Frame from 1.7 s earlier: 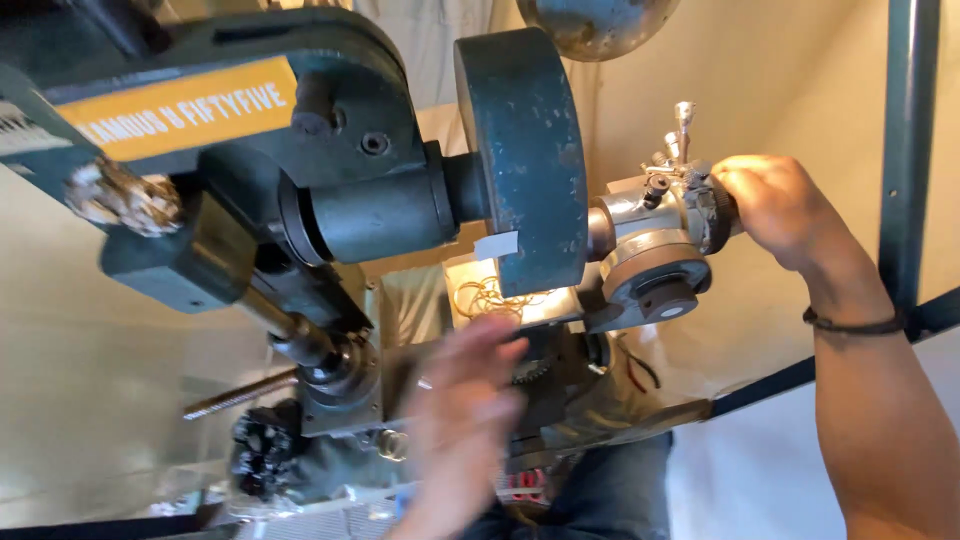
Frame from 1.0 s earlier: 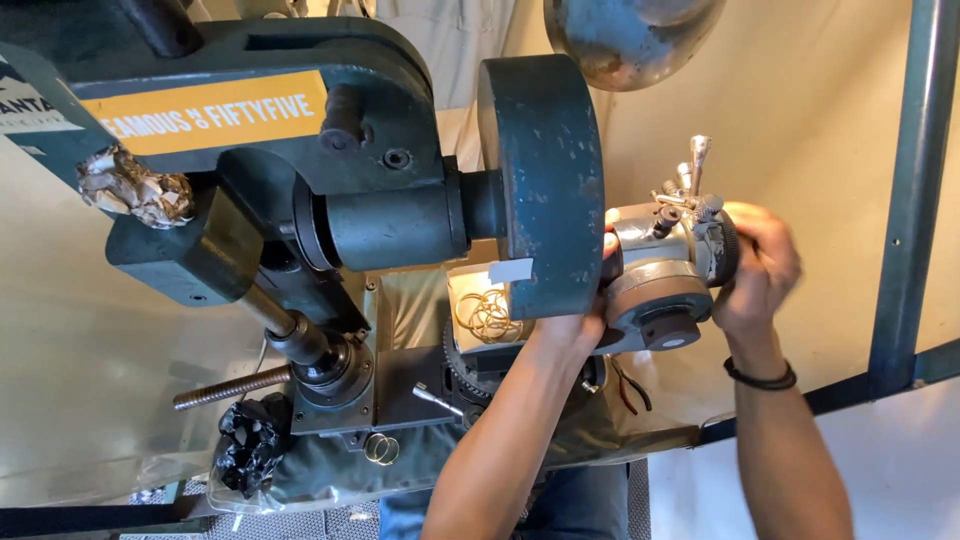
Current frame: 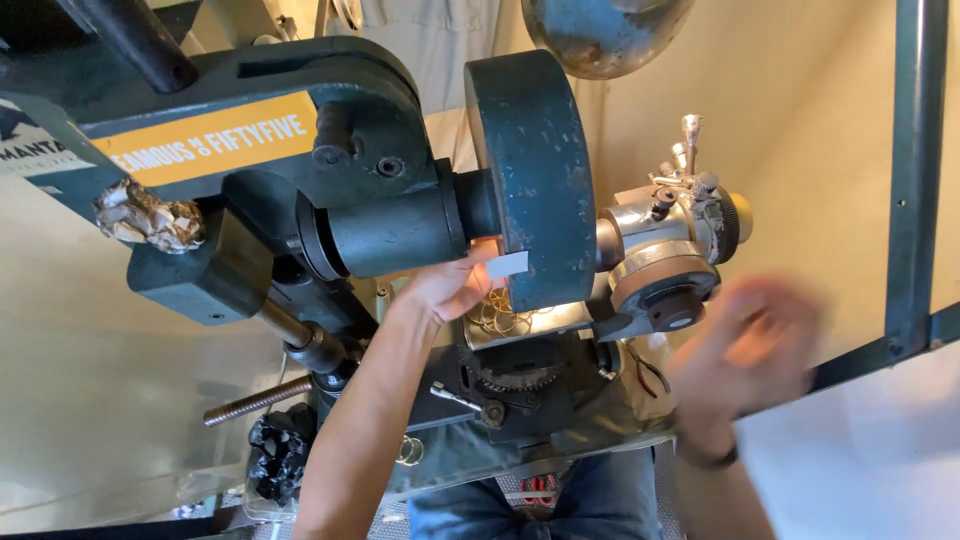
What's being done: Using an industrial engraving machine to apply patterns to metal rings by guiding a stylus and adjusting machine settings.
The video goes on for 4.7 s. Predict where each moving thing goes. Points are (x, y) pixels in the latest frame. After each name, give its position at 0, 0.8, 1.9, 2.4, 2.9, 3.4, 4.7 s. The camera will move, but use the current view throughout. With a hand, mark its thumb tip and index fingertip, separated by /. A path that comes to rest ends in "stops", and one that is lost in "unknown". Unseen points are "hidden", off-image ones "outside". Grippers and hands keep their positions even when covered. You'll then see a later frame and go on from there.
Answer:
gold rings held together: hidden hidden (486, 437) (482, 446) (484, 451) (483, 454) (406, 444)
left hand: (497, 247)/(509, 245) (506, 260)/(522, 251) (498, 464)/(473, 409) (500, 470)/(474, 415) (496, 472)/(472, 422) (494, 473)/(471, 428) (405, 457)/(390, 443)
right hand: (735, 275)/(734, 281) (514, 274)/(518, 290) (487, 466)/(493, 455) (494, 472)/(493, 458) (494, 472)/(495, 455) (489, 471)/(490, 451) (509, 441)/(509, 423)

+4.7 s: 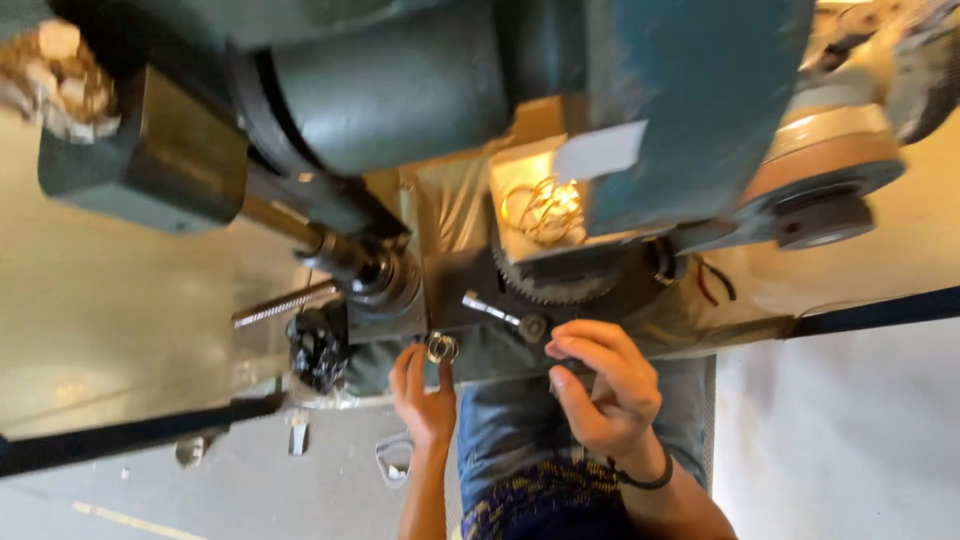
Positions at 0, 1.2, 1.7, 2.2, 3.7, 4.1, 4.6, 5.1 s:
red-handled cutting pliers: (711, 278) (711, 278) (711, 278) (711, 278) (621, 375) (618, 379) stops
pair of gold rings: hidden (595, 318) (598, 327) (549, 336) (592, 348) (592, 348) (589, 353) (585, 353)
left hand: (441, 359)/(425, 346) (590, 348)/(593, 343) (599, 357)/(601, 355) (548, 365)/(553, 370) (585, 383)/(590, 380) stops
right hand: (558, 365)/(559, 346) (590, 352)/(599, 334) (610, 363)/(604, 349) (731, 286)/(750, 270) (628, 381)/(614, 354) (629, 382)/(616, 372) (624, 392)/(628, 391) (631, 385)/(623, 378)

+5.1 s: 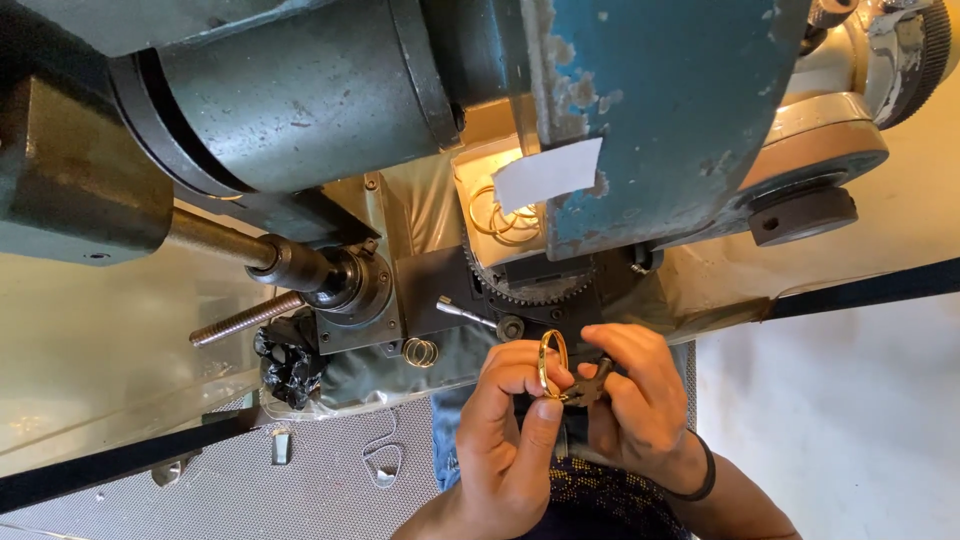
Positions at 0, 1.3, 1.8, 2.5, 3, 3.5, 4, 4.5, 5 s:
red-handled cutting pliers: (593, 387) (594, 386) (637, 384) (593, 411) (614, 407) (594, 397) (580, 378) (564, 388) (565, 391)
pair of gold rings: (552, 364) (570, 385) (550, 381) (552, 398) (548, 393) (540, 411) (522, 422) (525, 421) (531, 423)
left hand: (545, 398)/(554, 395) (550, 394)/(547, 407) (530, 395)/(542, 392) (546, 400)/(555, 397) (543, 394)/(549, 373) (533, 380)/(542, 373) (529, 394)/(540, 392) stops
right hand: (603, 390)/(596, 381) (592, 377)/(613, 381) (609, 389)/(646, 363) (558, 391)/(557, 389) (562, 414)/(558, 395) (552, 391)/(554, 384) (609, 367)/(581, 347) (583, 366)/(566, 348) (586, 370)/(567, 352)

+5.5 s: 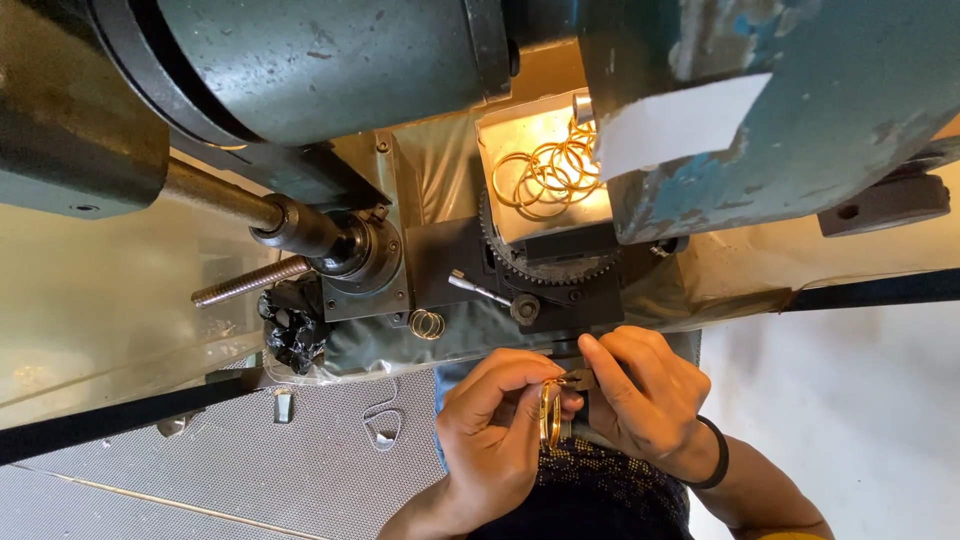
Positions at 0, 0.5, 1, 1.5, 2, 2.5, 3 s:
red-handled cutting pliers: (585, 381) (588, 385) (590, 386) (614, 374) (609, 383) (630, 369) (588, 403)
pair of gold rings: (550, 413) (536, 396) (538, 394) (526, 373) (539, 391) (546, 373) (564, 358)
left hand: (545, 379)/(559, 375) (558, 388)/(567, 384) (560, 389)/(568, 386) (547, 367)/(565, 369) (562, 388)/(562, 414) (548, 354)/(560, 348) (569, 384)/(558, 322)
right hand: (600, 364)/(587, 339) (622, 362)/(592, 342) (624, 364)/(593, 344) (608, 363)/(597, 341) (571, 381)/(565, 379) (585, 377)/(579, 353) (576, 391)/(563, 376)

